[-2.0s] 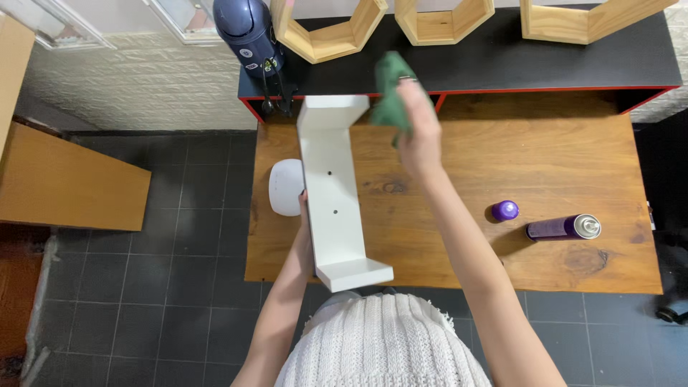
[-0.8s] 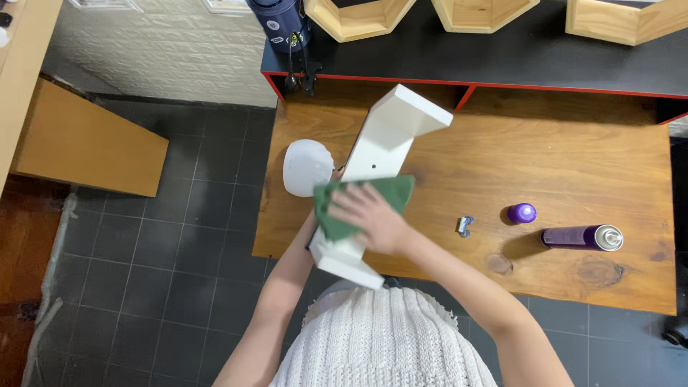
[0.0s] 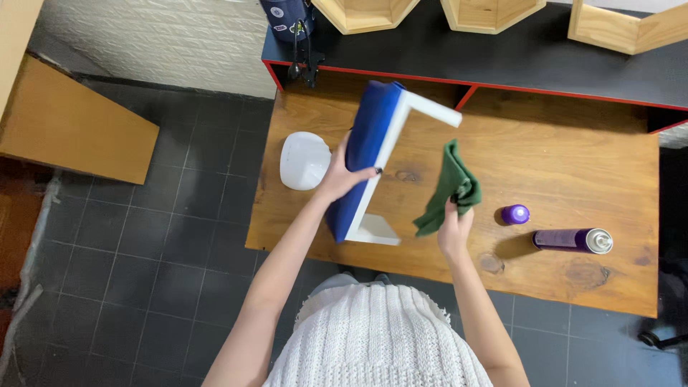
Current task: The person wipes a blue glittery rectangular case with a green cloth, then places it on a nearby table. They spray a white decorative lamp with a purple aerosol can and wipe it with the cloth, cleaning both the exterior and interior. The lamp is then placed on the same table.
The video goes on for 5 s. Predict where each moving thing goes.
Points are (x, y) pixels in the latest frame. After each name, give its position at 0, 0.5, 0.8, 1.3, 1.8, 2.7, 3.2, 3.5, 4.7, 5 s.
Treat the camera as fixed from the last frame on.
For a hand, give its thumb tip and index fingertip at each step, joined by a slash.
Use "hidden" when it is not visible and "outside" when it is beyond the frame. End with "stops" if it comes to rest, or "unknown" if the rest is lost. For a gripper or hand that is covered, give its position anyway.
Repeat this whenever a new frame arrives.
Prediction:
blue glittery armrest with white base: (371, 161) (387, 183) (384, 198) (385, 203) (387, 205) (392, 202) (386, 213) (392, 207) (403, 189) (401, 192)
green cloth: (449, 190) (467, 170) (448, 199) (444, 206) (443, 206) (374, 208) (435, 182) (383, 206) (363, 234) (410, 196)
left hand: (377, 173)/(350, 131) (397, 217)/(385, 159) (391, 227)/(386, 174) (391, 229)/(388, 180) (394, 229)/(389, 181) (350, 247)/(320, 196) (349, 248)/(330, 210) (350, 248)/(331, 209) (343, 187)/(356, 189) (346, 187)/(357, 189)
right hand: (450, 199)/(450, 183) (448, 185)/(453, 153) (450, 192)/(456, 174) (445, 199)/(451, 182) (444, 198)/(450, 181) (337, 221)/(341, 196) (395, 189)/(401, 176) (351, 224)/(348, 201) (344, 247)/(345, 224) (390, 209)/(396, 186)

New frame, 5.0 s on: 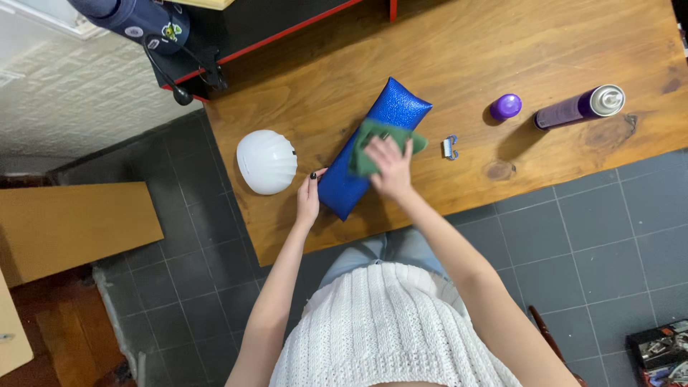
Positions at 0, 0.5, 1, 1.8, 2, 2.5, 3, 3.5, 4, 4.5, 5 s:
blue glittery armrest with white base: (372, 148) (372, 151) (372, 152) (367, 153) (365, 159) (314, 246) (229, 359) outside outside outside outside
green cloth: (384, 147) (452, 130) (417, 183) (423, 181) (423, 181) (423, 181) hidden hidden hidden hidden hidden
left hand: (314, 174)/(327, 169) (314, 174)/(327, 169) (312, 177)/(323, 171) (353, 208)/(327, 171) (351, 214)/(324, 176) (323, 302)/(280, 276) outside outside outside outside outside
right hand: (368, 173)/(364, 146) (479, 112)/(478, 106) (433, 163)/(438, 150) (406, 144)/(367, 117) (404, 146)/(364, 122) (357, 206)/(303, 202) (271, 304)/(215, 319) (160, 328)/(93, 351) (1, 336)/outside outside outside

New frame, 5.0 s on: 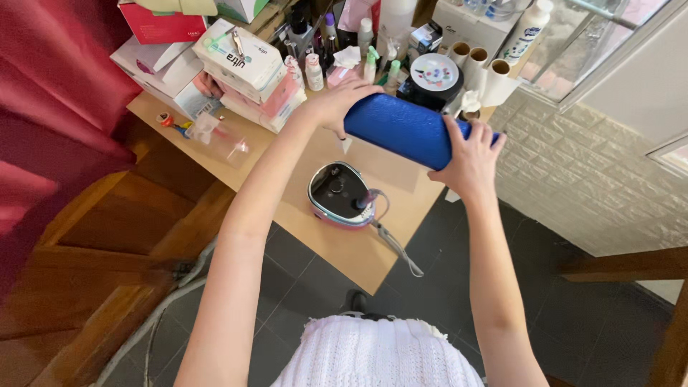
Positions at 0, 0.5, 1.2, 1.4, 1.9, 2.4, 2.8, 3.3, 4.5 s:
blue glittery armrest with white base: (409, 129) (384, 136) (386, 136) (384, 131) (378, 124) stops
black and pink nail drill machine: (341, 196) (341, 196) (341, 196) (341, 196) (341, 196) (342, 194) (321, 186) (290, 166) hidden
left hand: (341, 143)/(383, 89) (323, 145)/(359, 100) (357, 152)/(371, 123) (355, 147)/(368, 117) (343, 140)/(346, 105) (325, 199)/(310, 182) (300, 183)/(291, 166) (270, 154)/(265, 138) (474, 340)/(479, 338)
right hand: (433, 180)/(447, 116) (402, 179)/(414, 121) (405, 172)/(411, 144) (401, 166)/(408, 140) (400, 173)/(397, 160) (362, 196)/(364, 192) (349, 204)/(348, 190) (316, 194)/(314, 176) outside

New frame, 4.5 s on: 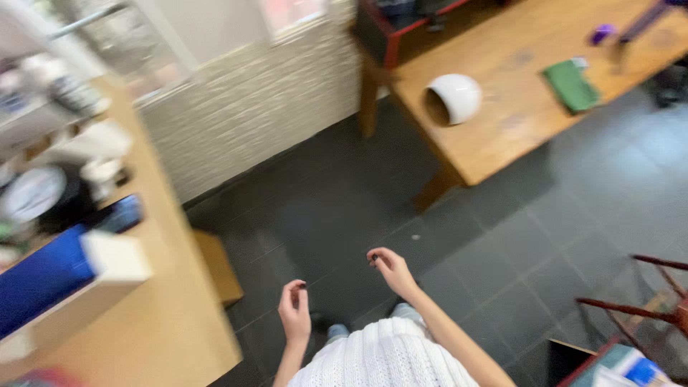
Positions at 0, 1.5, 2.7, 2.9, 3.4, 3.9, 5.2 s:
white shell-shaped lamp: (453, 99) (504, 77) (665, 16) outside (657, 5) outside (650, 0)
purple aerosol can: (643, 22) (643, 22) (657, 35) (649, 37) (599, 66) (589, 70) (605, 16)
left hand: (302, 289)/(304, 283) (452, 95)/(439, 109) (550, 94)/(531, 100) (562, 72)/(541, 84) (544, 67)/(526, 79) (555, 54)/(531, 76) (542, 54)/(524, 71)
right hand: (377, 259)/(367, 256) (578, 142)/(573, 138) (676, 14)/outside (668, 11)/outside (606, 47)/(615, 23) (593, 55)/(593, 26) outside

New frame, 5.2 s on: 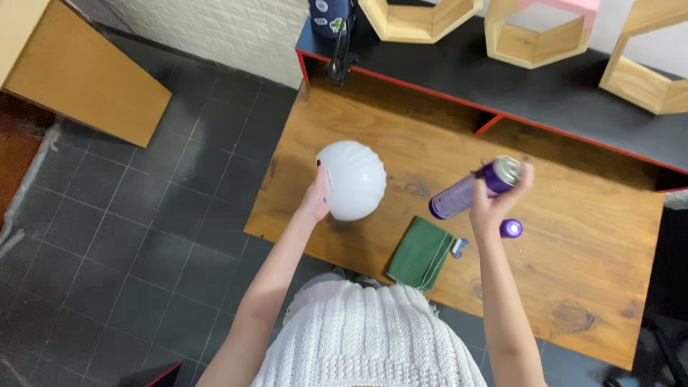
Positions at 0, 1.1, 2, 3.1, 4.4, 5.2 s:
green cloth: (420, 254) (420, 254) (420, 254) (420, 254) (420, 254) (432, 233)
white shell-shaped lamp: (351, 180) (369, 173) (362, 180) (363, 218) (371, 209) (378, 191)
purple aerosol can: (474, 188) (424, 222) (433, 212) (542, 256) (524, 256) (524, 256)
left hand: (326, 155)/(335, 163) (354, 150)/(356, 161) (349, 165)/(352, 168) (359, 203)/(354, 201) (355, 189)/(359, 192) (357, 168)/(369, 174)
right hand: (480, 178)/(529, 163) (392, 227)/(373, 214) (401, 212)/(387, 189) (535, 249)/(569, 251) (455, 264)/(479, 260) (440, 232)/(448, 216)

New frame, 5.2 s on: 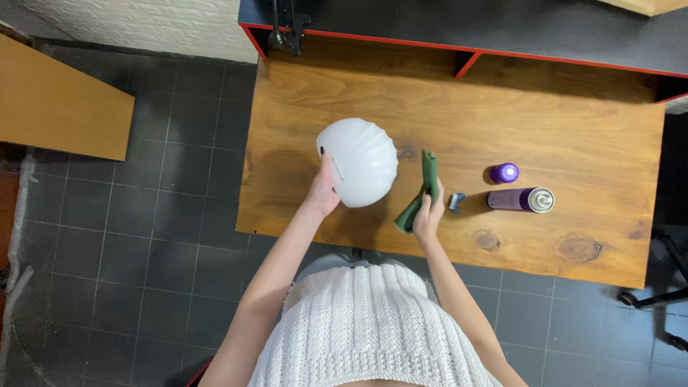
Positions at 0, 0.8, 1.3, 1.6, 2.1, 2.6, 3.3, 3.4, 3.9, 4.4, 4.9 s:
green cloth: (423, 193) (388, 164) (391, 158) (380, 174) (408, 135) (390, 158) (393, 137) (379, 143) (386, 150) (406, 140) (392, 149)
white shell-shaped lamp: (357, 162) (370, 159) (377, 158) (367, 151) (383, 164) (365, 151) (386, 162) (380, 166) (381, 174) (376, 153) (369, 130)
left hand: (328, 144)/(344, 146) (355, 146)/(366, 145) (360, 150)/(374, 144) (341, 137)/(363, 142) (364, 148)/(369, 142) (333, 133)/(352, 137) (389, 196)/(377, 169) (384, 198)/(376, 174) (372, 211)/(372, 184) (378, 190)/(372, 161) (348, 131)/(359, 128)
right hand: (430, 191)/(437, 172) (366, 183)/(362, 153) (368, 170)/(365, 140) (366, 209)/(361, 180) (413, 123)/(402, 113) (369, 187)/(370, 162) (376, 143)/(363, 122) (362, 180)/(345, 154) (376, 187)/(357, 157) (414, 151)/(407, 119) (375, 192)/(366, 165)

